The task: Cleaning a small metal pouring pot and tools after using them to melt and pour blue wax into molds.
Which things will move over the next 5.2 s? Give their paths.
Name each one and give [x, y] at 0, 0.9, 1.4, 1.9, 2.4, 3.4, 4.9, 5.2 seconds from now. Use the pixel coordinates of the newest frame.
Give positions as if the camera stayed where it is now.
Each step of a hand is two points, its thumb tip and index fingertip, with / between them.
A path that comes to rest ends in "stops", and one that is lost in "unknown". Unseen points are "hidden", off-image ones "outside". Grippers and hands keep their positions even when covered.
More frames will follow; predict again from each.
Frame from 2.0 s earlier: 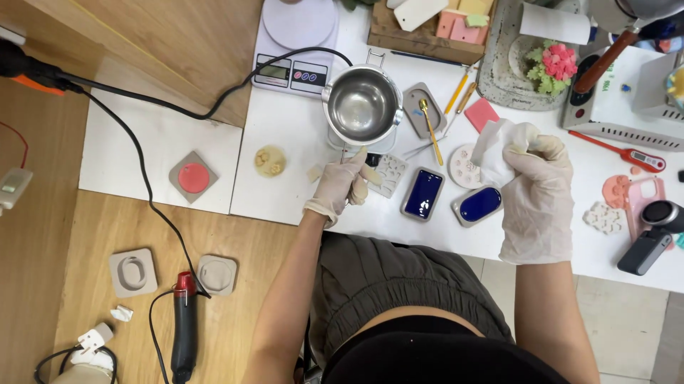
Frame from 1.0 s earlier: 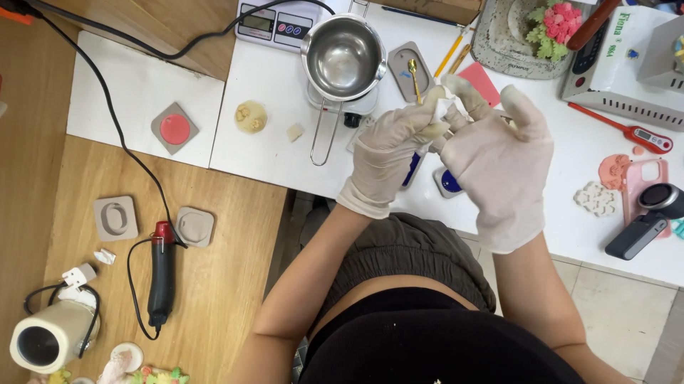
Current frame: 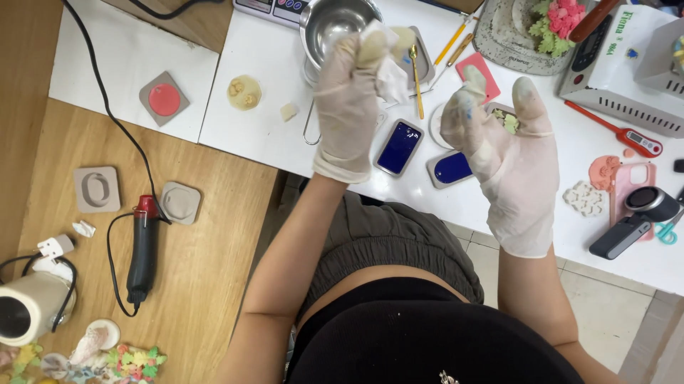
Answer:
black heat gun with red nozzle: [143, 249] [143, 249] [143, 249] [137, 294] outside [172, 67] [448, 1] [452, 0]
crumpled white tissue: [391, 77] [426, 92] [411, 126] [353, 148] [359, 158] hidden [425, 95] [427, 87]
left hand: [387, 58]/[397, 49] [412, 99]/[428, 95] [203, 200]/[202, 199] [189, 278]/[159, 278] [109, 220]/[177, 180] outside outside outside
right hand: [525, 87]/[469, 72] [431, 105]/[435, 97] [415, 126]/[420, 112] [363, 149]/[356, 142] [346, 182]/[338, 137] outside [431, 83]/[437, 72] [437, 73]/[435, 70]

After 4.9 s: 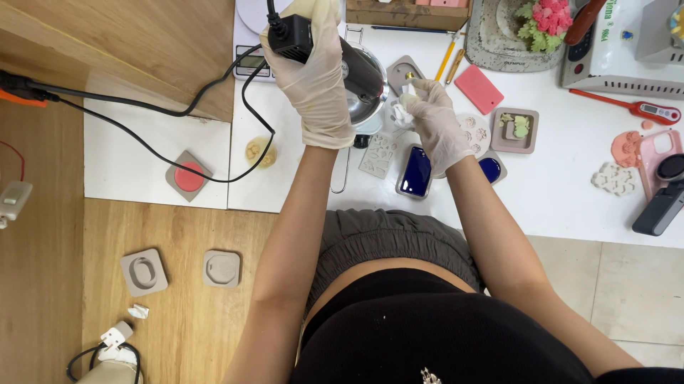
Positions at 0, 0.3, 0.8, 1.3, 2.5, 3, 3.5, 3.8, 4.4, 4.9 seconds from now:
small steel pouring pot with wire handle: [358, 87] [358, 87] [358, 87] [350, 83] [350, 72] [360, 74] [360, 74] [360, 74] [360, 72] [364, 67]
black heat gun with red nozzle: [337, 59] [338, 59] [340, 60] [313, 64] [308, 58] [337, 53] [336, 58] [333, 54] [315, 57] [316, 59]
crumpled white tissue: [404, 107] [403, 99] [404, 93] [392, 89] [397, 97] [410, 98] [415, 100] [417, 103] [406, 87] [409, 83]
left hand: [329, 26]/[299, 17] [330, 29]/[300, 22] [336, 28]/[307, 19] [297, 24]/[276, 19] [292, 21]/[269, 18] [322, 15]/[299, 9] [316, 18]/[299, 18] [315, 22]/[296, 20] [284, 17]/[281, 21] [282, 19]/[284, 16]
right hand: [406, 95]/[410, 82] [408, 85]/[408, 82] [408, 89]/[405, 81] [377, 87]/[384, 87] [395, 92]/[392, 90] [413, 88]/[406, 90] [426, 86]/[421, 84] [431, 88]/[426, 89] [389, 87]/[405, 74] [399, 83]/[414, 67]

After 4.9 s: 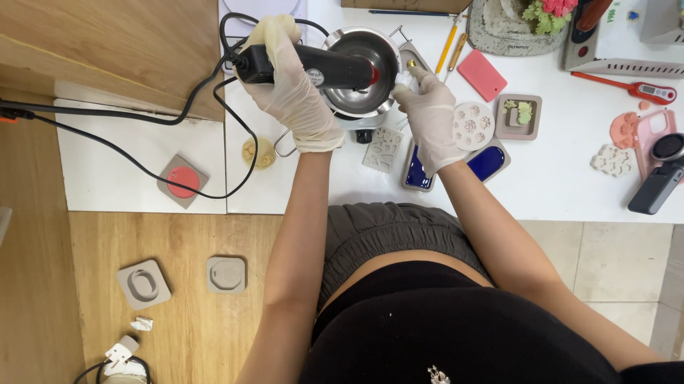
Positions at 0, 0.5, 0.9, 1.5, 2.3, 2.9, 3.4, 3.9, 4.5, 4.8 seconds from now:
small steel pouring pot with wire handle: [360, 71] [355, 74] [348, 69] [353, 66] [341, 57] [334, 51] [340, 55] [335, 56] [341, 56] [341, 56]
black heat gun with red nozzle: [312, 69] [282, 69] [269, 66] [276, 64] [266, 57] [261, 57] [258, 57] [260, 62] [281, 37] [315, 22]
crumpled white tissue: [406, 84] [392, 69] [395, 60] [379, 37] [386, 37] [375, 27] [389, 59] [384, 65] [438, 100] [446, 106]
left hand: [275, 30]/[276, 25] [239, 35]/[239, 27] [226, 33]/[227, 24] [215, 88]/[218, 82] [185, 106]/[191, 103] [174, 104]/[183, 102] [213, 25]/[227, 28] [216, 20]/[228, 26] outside outside
right hand: [397, 86]/[411, 67] [384, 68]/[392, 72] [399, 53]/[393, 64] [371, 40]/[384, 44] [390, 21]/[377, 30] [366, 27]/[370, 26] [379, 59]/[389, 54] [390, 48]/[381, 56] [451, 78]/[434, 87] [456, 87]/[445, 92]

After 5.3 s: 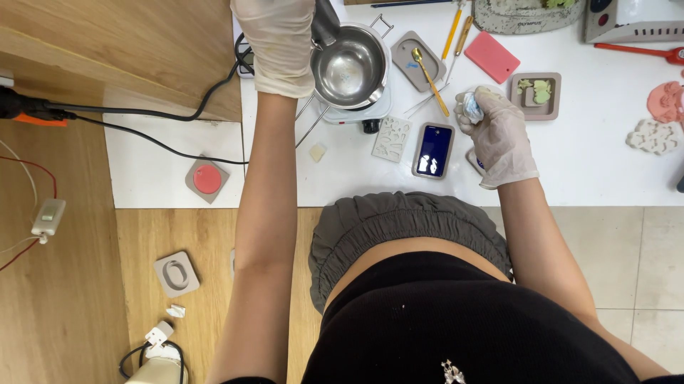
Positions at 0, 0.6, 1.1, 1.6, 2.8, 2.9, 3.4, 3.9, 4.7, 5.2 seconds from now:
black heat gun with red nozzle: [315, 11] [305, 11] [304, 35] [299, 82] [303, 60] [299, 57] [311, 49] [315, 50] [305, 42] [324, 33]
crumpled white tissue: [471, 108] [470, 109] [461, 110] [464, 113] [468, 115] [483, 103] [573, 94] [554, 97] [543, 102] [541, 98]
left hand: outside outside [338, 13]/outside [331, 86]/[288, 68] [277, 45]/[259, 51] [280, 45]/[265, 51] [284, 35]/[278, 36] [294, 35]/[281, 34] [315, 18]/[291, 11] unknown
right hand: [482, 88]/[470, 91] [480, 92]/[470, 98] [474, 103]/[472, 102] [476, 105]/[475, 106] [483, 109]/[486, 111] [498, 101]/[501, 103] [585, 99]/[593, 104] [568, 101]/[575, 106] [556, 105]/[565, 110] [554, 104]/[561, 109]

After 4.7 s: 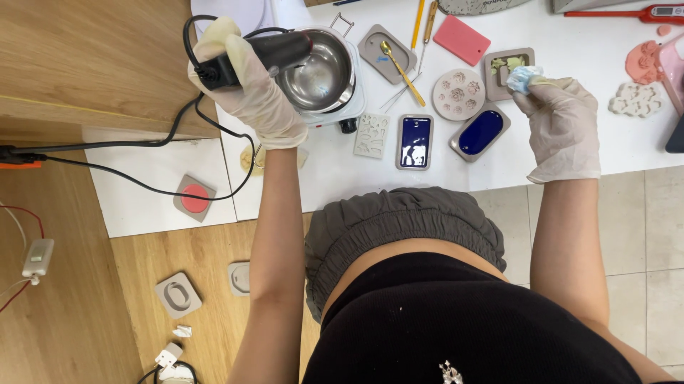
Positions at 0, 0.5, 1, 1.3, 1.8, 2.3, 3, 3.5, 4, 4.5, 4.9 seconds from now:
black heat gun with red nozzle: [260, 59] [285, 41] [302, 30] [290, 37] [284, 46] [288, 63] [302, 53] [268, 48] [227, 54] [242, 64] [170, 82]
crumpled white tissue: [523, 79] [520, 76] [520, 82] [517, 86] [489, 73] [468, 72] [462, 78] [458, 84] [466, 90] [475, 100] [467, 109]
right hand: [537, 81]/[546, 85] [534, 80]/[542, 84] [533, 85]/[540, 90] [531, 88]/[538, 94] [505, 70]/[510, 75] [481, 66]/[482, 66] [472, 73]/[476, 70] [470, 78]/[474, 77] [481, 84]/[486, 86] [491, 95]/[497, 97] [481, 106]/[488, 107]

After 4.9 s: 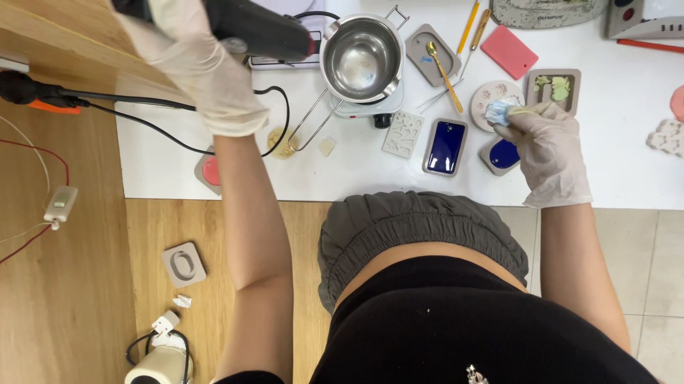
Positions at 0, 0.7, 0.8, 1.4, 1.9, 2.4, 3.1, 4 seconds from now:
black heat gun with red nozzle: [235, 23] [208, 237] [229, 226] [253, 202] stops
crumpled white tissue: [499, 111] [417, 125] [411, 130] [403, 135] [428, 124] [404, 149] [399, 70] [351, 73]
left hand: outside [211, 211]/[197, 213] [232, 193]/[211, 195] [310, 163]/[311, 158] [368, 130]/[371, 121] [382, 147]/[381, 155] [353, 131]/[287, 90] [363, 120]/[358, 125]
right hand: [514, 109]/[520, 112] [430, 121]/[435, 117] [423, 123]/[428, 119] [416, 136]/[425, 130] [433, 128]/[444, 114] [436, 135]/[437, 123] [403, 76]/[409, 71] [337, 95]/[341, 79]

